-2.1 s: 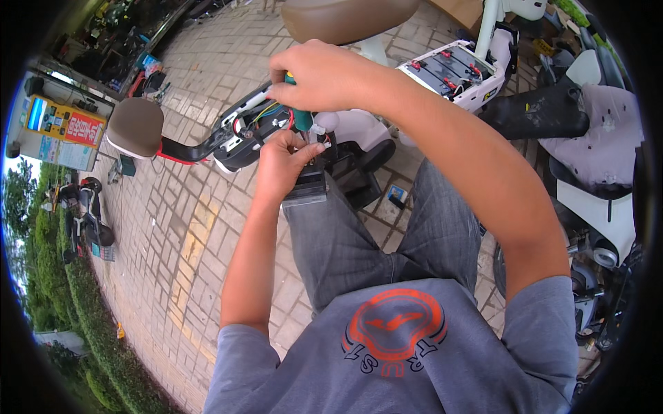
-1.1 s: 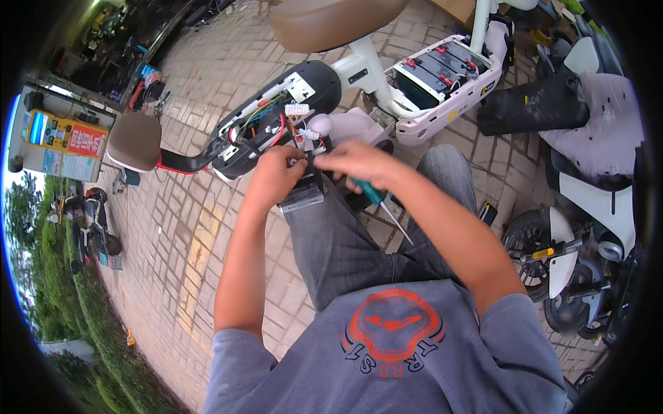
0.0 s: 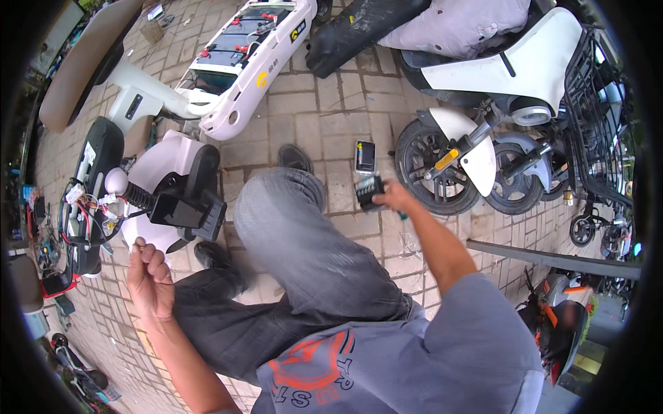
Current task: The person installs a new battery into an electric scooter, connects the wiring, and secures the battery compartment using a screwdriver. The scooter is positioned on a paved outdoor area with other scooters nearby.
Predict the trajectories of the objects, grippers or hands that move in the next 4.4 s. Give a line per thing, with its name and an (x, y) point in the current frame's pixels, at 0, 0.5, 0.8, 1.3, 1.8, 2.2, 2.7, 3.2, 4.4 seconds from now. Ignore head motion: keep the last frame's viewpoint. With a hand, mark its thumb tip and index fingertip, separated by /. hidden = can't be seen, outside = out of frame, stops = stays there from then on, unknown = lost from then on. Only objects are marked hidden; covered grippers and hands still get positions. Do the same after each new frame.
green-handled screwdriver: (401, 214) (385, 237) hidden hidden hidden (394, 255) hidden hidden hidden
black controller box: (370, 193) (361, 215) (361, 215) (361, 215) hidden hidden hidden hidden hidden
black and silver controller with yellow warning label: (365, 156) (365, 156) (365, 153) (361, 156) (366, 155) (264, 129) (125, 323) (126, 318) (79, 277)
left hand: (131, 247)/(139, 239) (173, 236)/(179, 231) (180, 235)/(186, 232) (173, 235)/(182, 230) (179, 234)/(191, 236) (167, 240)/(182, 243) (149, 293)/(160, 287) (132, 296)/(142, 274) (61, 241)/(60, 232)
right hand: (372, 200)/(382, 185) (367, 204)/(381, 197) (359, 163)/(374, 162) (369, 178)/(386, 178) (363, 160)/(374, 165) (315, 142)/(308, 101) (186, 294)/(140, 256) (150, 215)/(152, 210) (110, 174)/(118, 195)

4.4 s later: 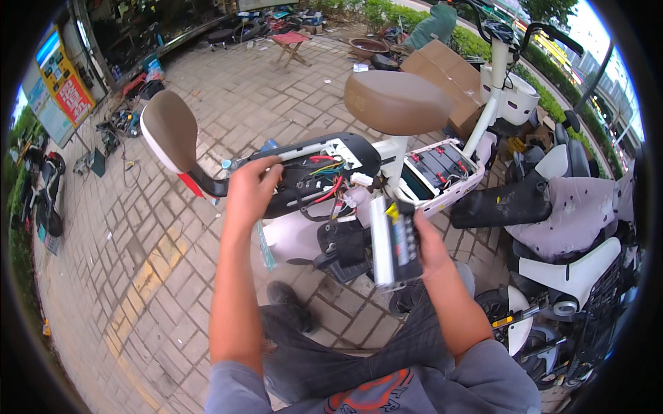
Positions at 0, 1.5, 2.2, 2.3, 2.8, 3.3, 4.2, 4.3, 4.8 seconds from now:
black and silver controller with yellow warning label: (395, 242) (316, 208) (250, 176) (257, 173) (248, 164) (256, 163) (267, 151) (267, 146) (269, 137)
yellow, green and blue wire bundle: (325, 164) (325, 164) (323, 146) (332, 143) (331, 159) (315, 158) (309, 171) (313, 169) (317, 167)
left hand: (279, 169)/(277, 161) (279, 213)/(300, 210) (225, 176)/(236, 178) (231, 172)/(241, 176) (226, 165)/(237, 171) (232, 163)/(242, 171) (233, 160)/(252, 154) (234, 158)/(254, 154) (237, 151)/(258, 143)
right hand: (418, 206)/(387, 213) (353, 195)/(336, 187) (338, 154)/(340, 150) (345, 152)/(344, 147) (334, 171)/(336, 163) (313, 170)/(316, 160) (299, 188)/(306, 177) (303, 185)/(308, 176) (312, 177)/(316, 178)

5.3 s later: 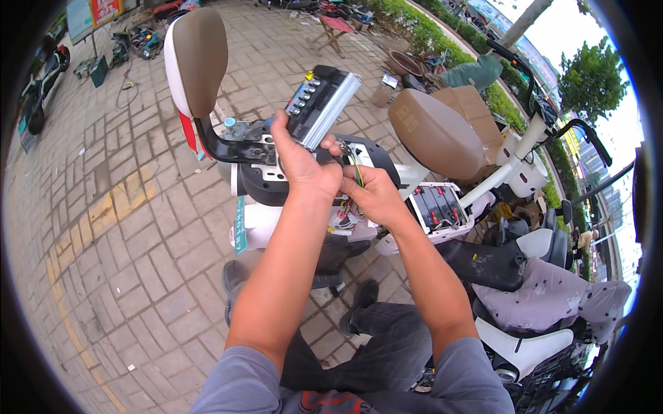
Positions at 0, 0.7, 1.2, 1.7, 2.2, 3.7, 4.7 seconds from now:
black and silver controller with yellow warning label: (318, 106) (292, 144) (276, 162) (278, 164) (280, 160) (299, 163) (306, 148)
white connector with multicolored wires: (382, 209) (382, 209) (382, 209) (382, 209) (382, 209) (382, 209) (381, 190)
yellow, green and blue wire bundle: (356, 172) (371, 159) (353, 160) (355, 158) (354, 162) (384, 144) (373, 118)
left hand: (279, 110)/(309, 111) (275, 129)/(281, 141) (242, 145)/(250, 185) (247, 153)/(252, 183) (261, 144)/(260, 159) (288, 140)/(280, 157) (291, 125)/(286, 138)
right hand: (337, 181)/(334, 182) (350, 165)/(348, 165) (332, 162)/(338, 164) (338, 161)/(344, 162) (351, 170)/(349, 160) (384, 163)/(379, 150) (360, 196)/(364, 178)

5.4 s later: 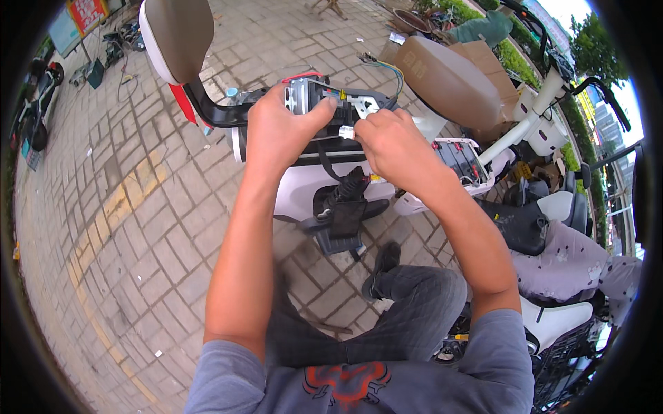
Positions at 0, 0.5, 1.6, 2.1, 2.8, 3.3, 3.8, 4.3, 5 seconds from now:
black and silver controller with yellow warning label: (316, 108) (321, 111) (325, 115) (328, 116) (323, 109) (321, 104) (322, 106) stops
white connector with multicolored wires: (347, 131) (344, 127) (341, 130) (344, 134) (363, 118) (369, 116) (370, 117) (358, 125) (344, 127)
left hand: (328, 102)/(307, 98) (319, 84)/(307, 118) (295, 86)/(312, 109) (298, 84)/(313, 113) (289, 82)/(308, 104) (282, 80)/(304, 97) (283, 81)/(305, 99) (291, 81)/(310, 100) (293, 80)/(309, 106)
right hand: (367, 144)/(363, 139) (369, 137)/(367, 134) (365, 136)/(364, 133) (366, 137)/(364, 136) (368, 131)/(370, 109) (385, 113)/(374, 99) (379, 130)/(363, 111) (367, 134)/(352, 112) (360, 131)/(354, 122)

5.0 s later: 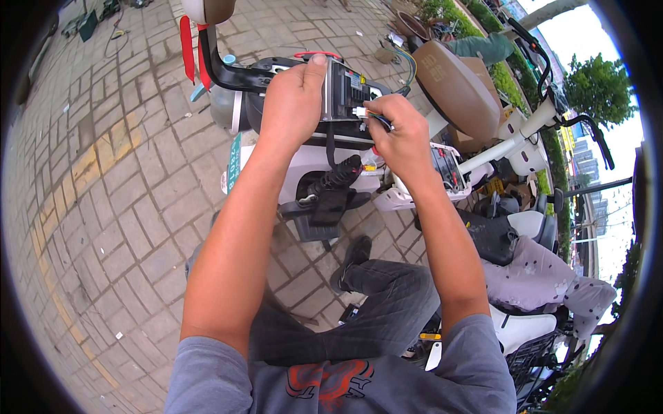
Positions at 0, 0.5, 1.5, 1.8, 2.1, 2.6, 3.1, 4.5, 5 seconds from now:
black and silver controller with yellow warning label: (343, 91) (345, 92) (343, 85) (345, 90) (358, 107) (327, 125) (304, 128) (331, 179) (331, 179)
white connector with multicolored wires: (359, 112) (356, 114) (356, 109) (357, 117) (360, 136) (340, 151) (324, 149) (339, 167) (339, 167)
yellow, green and blue wire bundle: (404, 57) (404, 57) (404, 57) (402, 73) (400, 94) (396, 123) (394, 134) hidden hidden
left hand: (319, 53)/(325, 84) (321, 55)/(326, 84) (315, 41)/(333, 68) (321, 47)/(341, 58) (328, 60)/(345, 80) (291, 106)/(303, 128) (260, 116)/(264, 144) (239, 163)/(241, 194) (284, 209)/(295, 230)
right hand: (371, 119)/(368, 110) (364, 122)/(363, 109) (392, 112)/(417, 62) (373, 137)/(385, 66) (364, 144)/(388, 74) (401, 137)/(415, 103) (389, 138)/(382, 136) (344, 250)/(345, 249) (286, 274)/(291, 270)

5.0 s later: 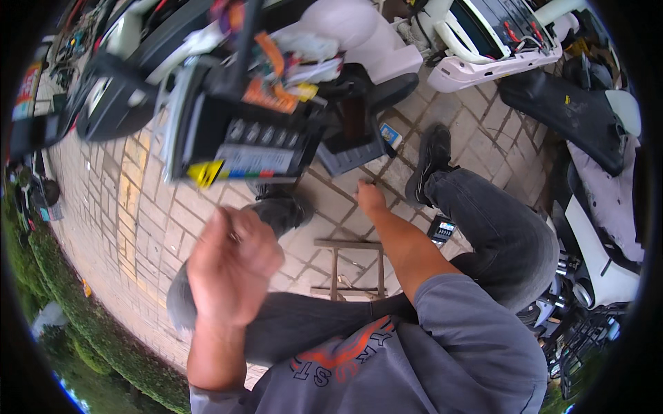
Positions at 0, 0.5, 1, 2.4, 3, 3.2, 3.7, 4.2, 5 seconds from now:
green-handled screwdriver: hidden hidden (515, 309) (471, 264) (524, 347) (509, 357) (566, 330) (589, 339) hidden
black and silver controller with yellow warning label: (243, 135) (243, 135) (243, 135) (243, 135) (243, 135) (243, 135) (243, 135) (243, 135) outside
left hand: (210, 209)/(239, 234) (313, 207)/(330, 212) (338, 179)/(336, 203) (412, 197)/(421, 192) (356, 227)/(398, 207) (341, 245)/(388, 219) (395, 269)/(410, 266) (292, 152)/(307, 165) outside
right hand: (355, 193)/(360, 186) (356, 178)/(357, 173) (572, 221)/(573, 211) (466, 272)/(467, 258) (537, 405)/(544, 353) (529, 412)/(532, 364) (467, 326)/(461, 297) (403, 207)/(372, 150) unknown

